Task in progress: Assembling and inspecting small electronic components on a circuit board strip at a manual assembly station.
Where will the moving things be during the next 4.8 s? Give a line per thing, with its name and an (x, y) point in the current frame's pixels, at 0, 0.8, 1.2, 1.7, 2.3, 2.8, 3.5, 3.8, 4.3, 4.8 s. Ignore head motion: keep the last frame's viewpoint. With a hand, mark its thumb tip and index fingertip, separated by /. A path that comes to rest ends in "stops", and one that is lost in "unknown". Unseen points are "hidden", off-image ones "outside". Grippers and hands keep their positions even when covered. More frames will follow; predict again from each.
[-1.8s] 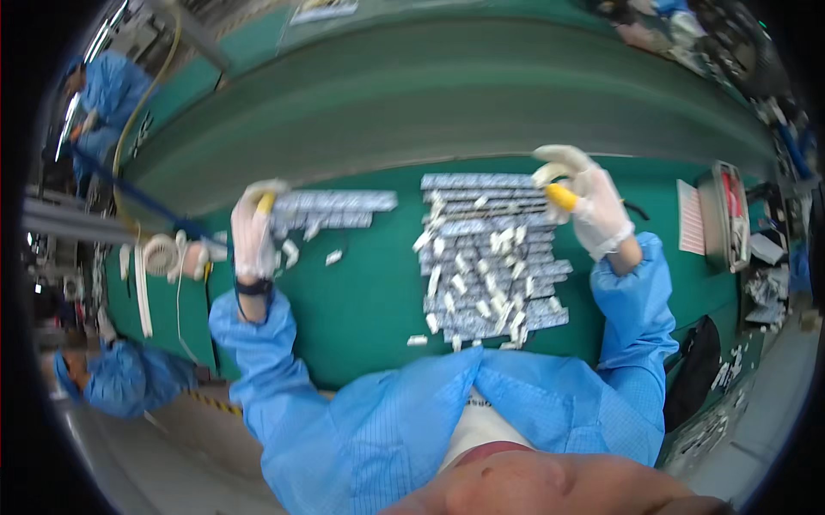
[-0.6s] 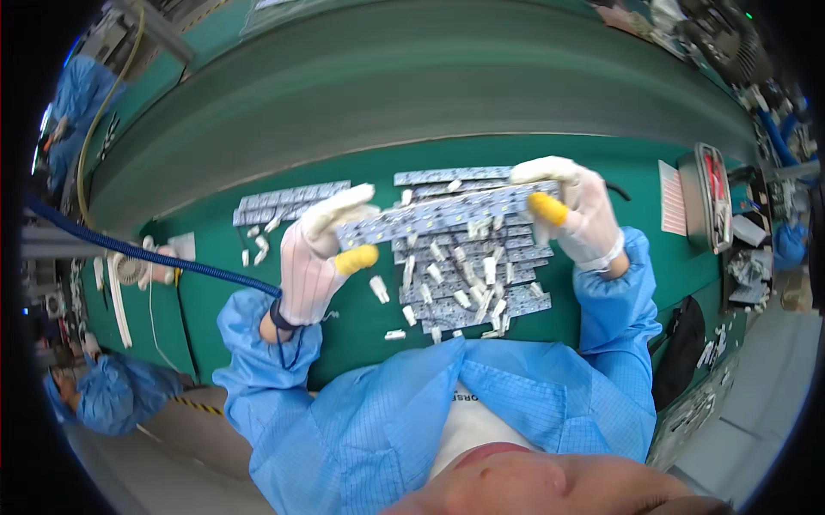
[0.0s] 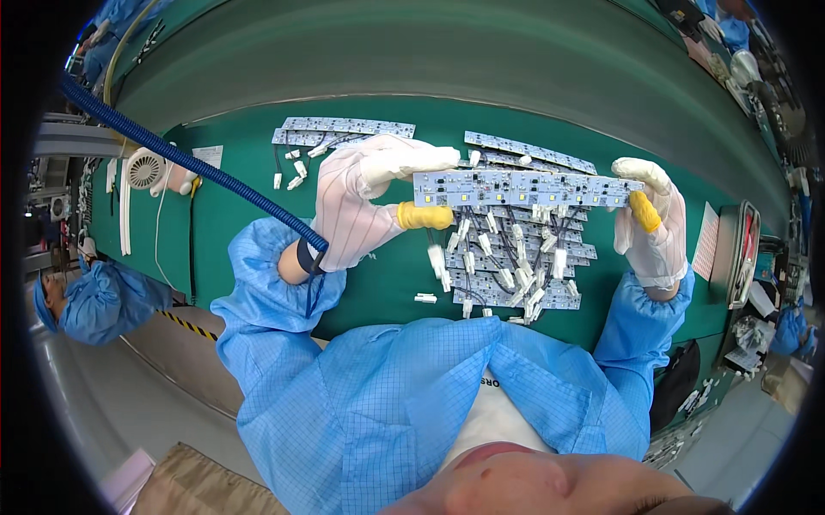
LED circuit board strip with wired connectors: (528, 189) (524, 191) (524, 189) (529, 184) (521, 177) (516, 185) (516, 173) (515, 178) (514, 176) (519, 171)
left hand: (446, 227)/(438, 160) (438, 223)/(436, 155) (431, 204)/(431, 141) (426, 177)/(416, 119) (410, 158)/(406, 114) (434, 217)/(430, 149) (436, 201)/(431, 134) (436, 206)/(431, 146) (434, 195)/(424, 140) (423, 149)/(418, 115)
right hand: (641, 196)/(617, 163) (659, 218)/(630, 174) (657, 233)/(626, 178) (652, 232)/(620, 181) (651, 227)/(627, 175) (637, 199)/(612, 160) (637, 190)/(610, 156) (627, 198)/(604, 162) (629, 197)/(607, 160) (643, 226)/(609, 173)

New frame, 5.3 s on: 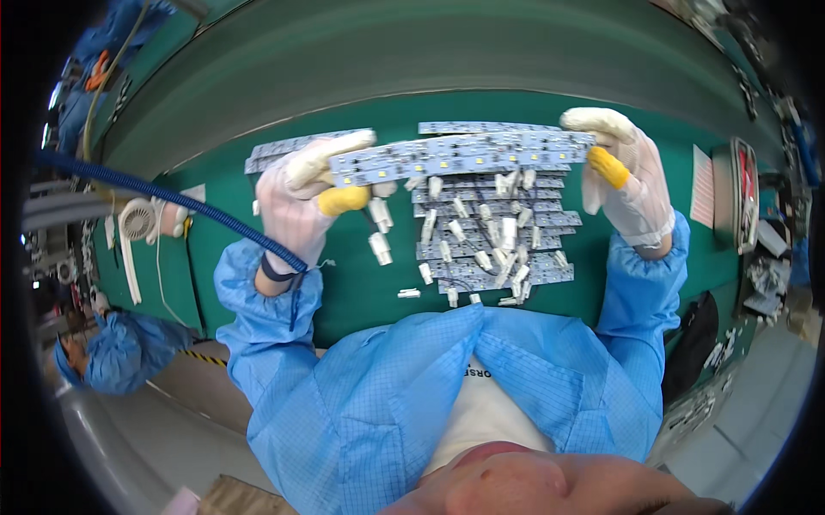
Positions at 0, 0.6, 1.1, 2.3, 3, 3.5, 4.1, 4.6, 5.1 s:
LED circuit board strip with wired connectors: (464, 154) (466, 148) (455, 149) (461, 148) (384, 127) (320, 126) stops
LED circuit board strip with wired connectors: hidden hidden hidden hidden (494, 146) (494, 146) (469, 162) stops
left hand: (368, 189)/(353, 133) (363, 159)/(352, 114) (354, 150)/(342, 114) (323, 135)/(342, 128) (285, 119)/(307, 115) (301, 121)/(300, 95) (399, 234)/(389, 130) (392, 210)/(378, 143) (386, 217)/(374, 153)
right hand: (599, 154)/(567, 118) (603, 175)/(569, 124) (600, 173)/(559, 125) (606, 163)/(560, 148) (570, 150)/(538, 109) (550, 132)/(544, 110) (589, 145)/(582, 117) (578, 148)/(567, 115) (603, 146)/(575, 114)

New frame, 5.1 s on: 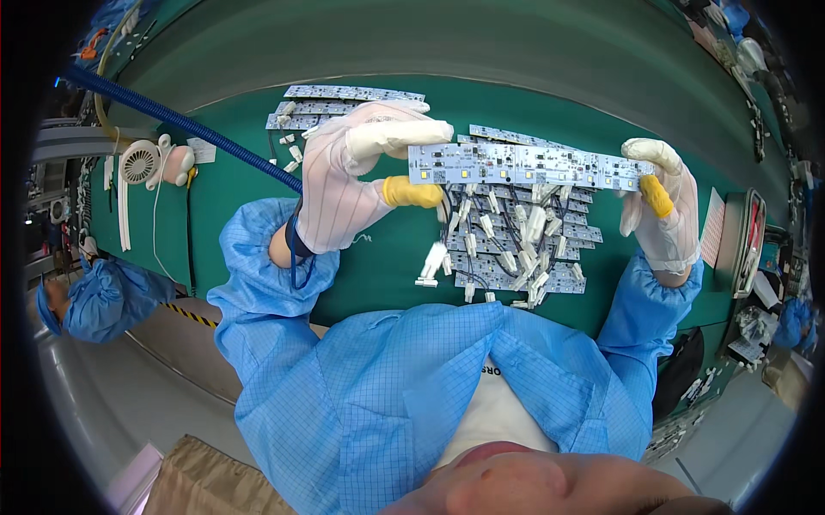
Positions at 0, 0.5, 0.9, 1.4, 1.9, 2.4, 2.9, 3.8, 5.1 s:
LED circuit board strip with wired connectors: (534, 165) (532, 169) (537, 167) (527, 162) (532, 156) (524, 162) (530, 148) (529, 149) (520, 143)
left hand: (438, 203)/(434, 133) (435, 197)/(437, 127) (430, 189)/(431, 119) (422, 150)/(420, 90) (425, 147)/(419, 92) (433, 201)/(438, 125) (426, 142)/(423, 88) (428, 154)/(426, 100) (413, 131)/(403, 78)
right hand: (653, 179)/(629, 141) (666, 206)/(635, 152) (667, 207)/(637, 158) (652, 206)/(631, 161) (661, 208)/(629, 167) (653, 180)/(624, 142) (673, 219)/(629, 152) (655, 187)/(627, 147) (657, 199)/(620, 140)

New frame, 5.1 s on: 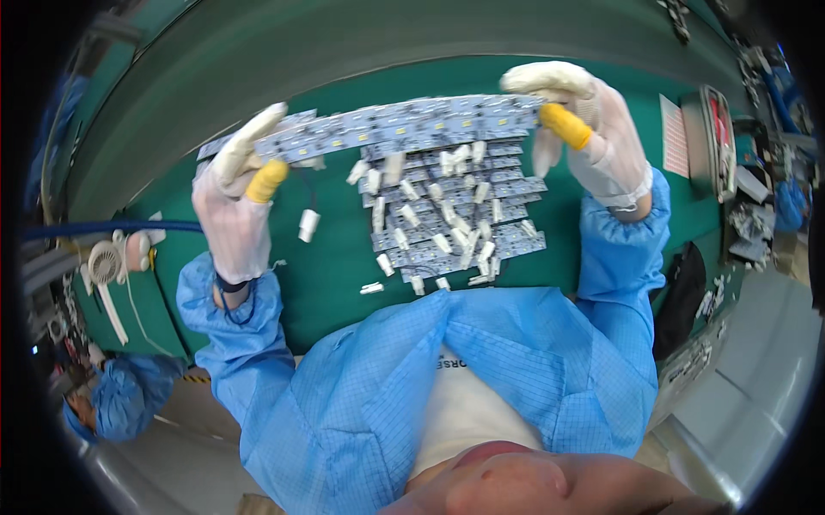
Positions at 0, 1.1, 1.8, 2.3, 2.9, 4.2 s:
LED circuit board strip with wired connectors: (239, 136) (239, 136) (239, 136) (239, 136) (254, 170) hidden
LED circuit board strip with wired connectors: (397, 125) (404, 119) (386, 115) (252, 114) (250, 146) hidden
LED circuit board strip with wired connectors: (222, 169) (222, 169) (222, 169) (222, 169) (255, 192) hidden
small stack of LED circuit board strips: (209, 164) (209, 164) (209, 164) (209, 164) (253, 180) (200, 47)
left hand: (286, 159)/(268, 111) (262, 147)/(283, 125) (224, 153)/(285, 110) (194, 126)/(200, 117) (226, 192)/(212, 145) (255, 106)/(245, 69)
right hand: (562, 127)/(512, 77) (578, 112)/(525, 112) (532, 113)/(489, 84) (512, 127)/(485, 94) (510, 123)/(481, 99) (496, 101)/(487, 81)

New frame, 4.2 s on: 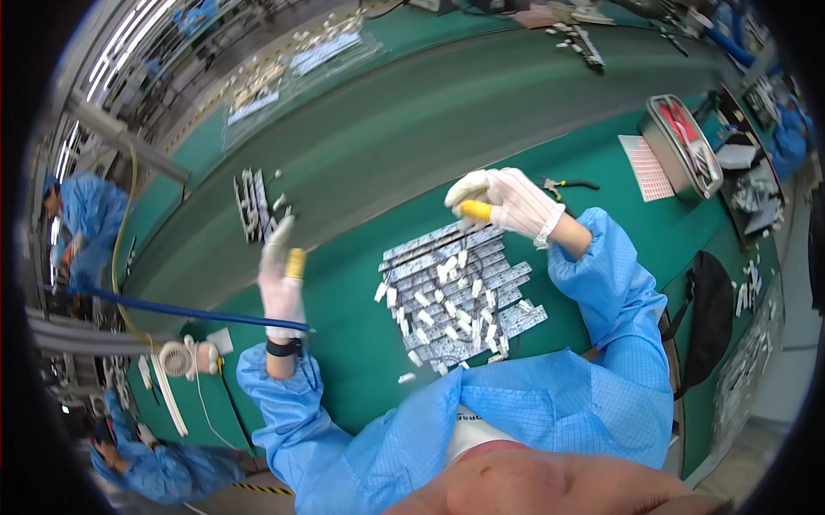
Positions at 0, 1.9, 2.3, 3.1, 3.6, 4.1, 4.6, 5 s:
LED circuit board strip with wired connectors: (436, 246) (417, 244) (434, 241) (421, 227) (402, 240) (403, 272) (410, 259) (381, 270)
left hand: (296, 251)/(284, 224) (380, 316)/(381, 293) (387, 333)/(393, 318) (415, 353)/(424, 337) (299, 283)/(358, 255) (319, 278)/(336, 251) (344, 285)/(341, 253) (324, 288)/(335, 269)
right hand: (457, 214)/(448, 201) (469, 225)/(466, 223) (461, 222)/(464, 222) (451, 211)/(445, 205) (438, 250)/(427, 236) (432, 263)/(432, 254) (440, 253)/(426, 241) (430, 266)/(407, 247)

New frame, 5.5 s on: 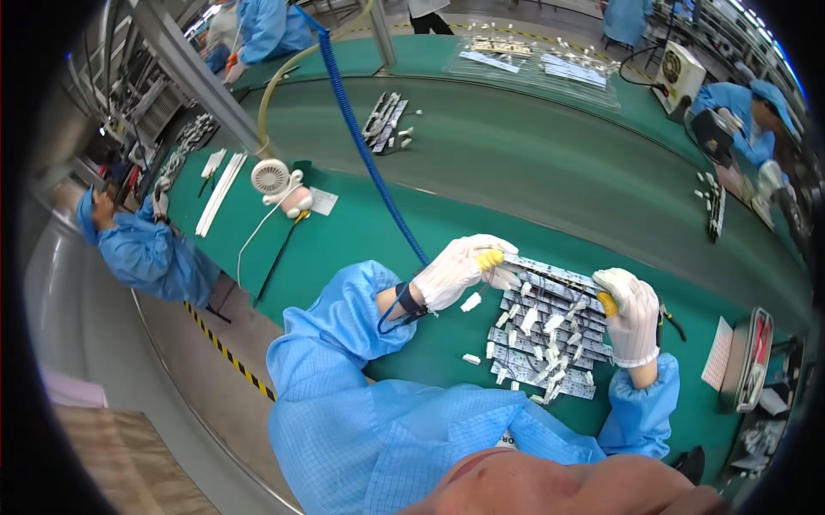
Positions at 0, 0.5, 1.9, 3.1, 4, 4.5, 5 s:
left hand: (500, 252)/(513, 251) (491, 270)/(504, 260) (492, 253)/(511, 265) (495, 258)/(509, 268) (496, 253)/(512, 264) (493, 259)/(509, 265) (492, 260)/(508, 266)

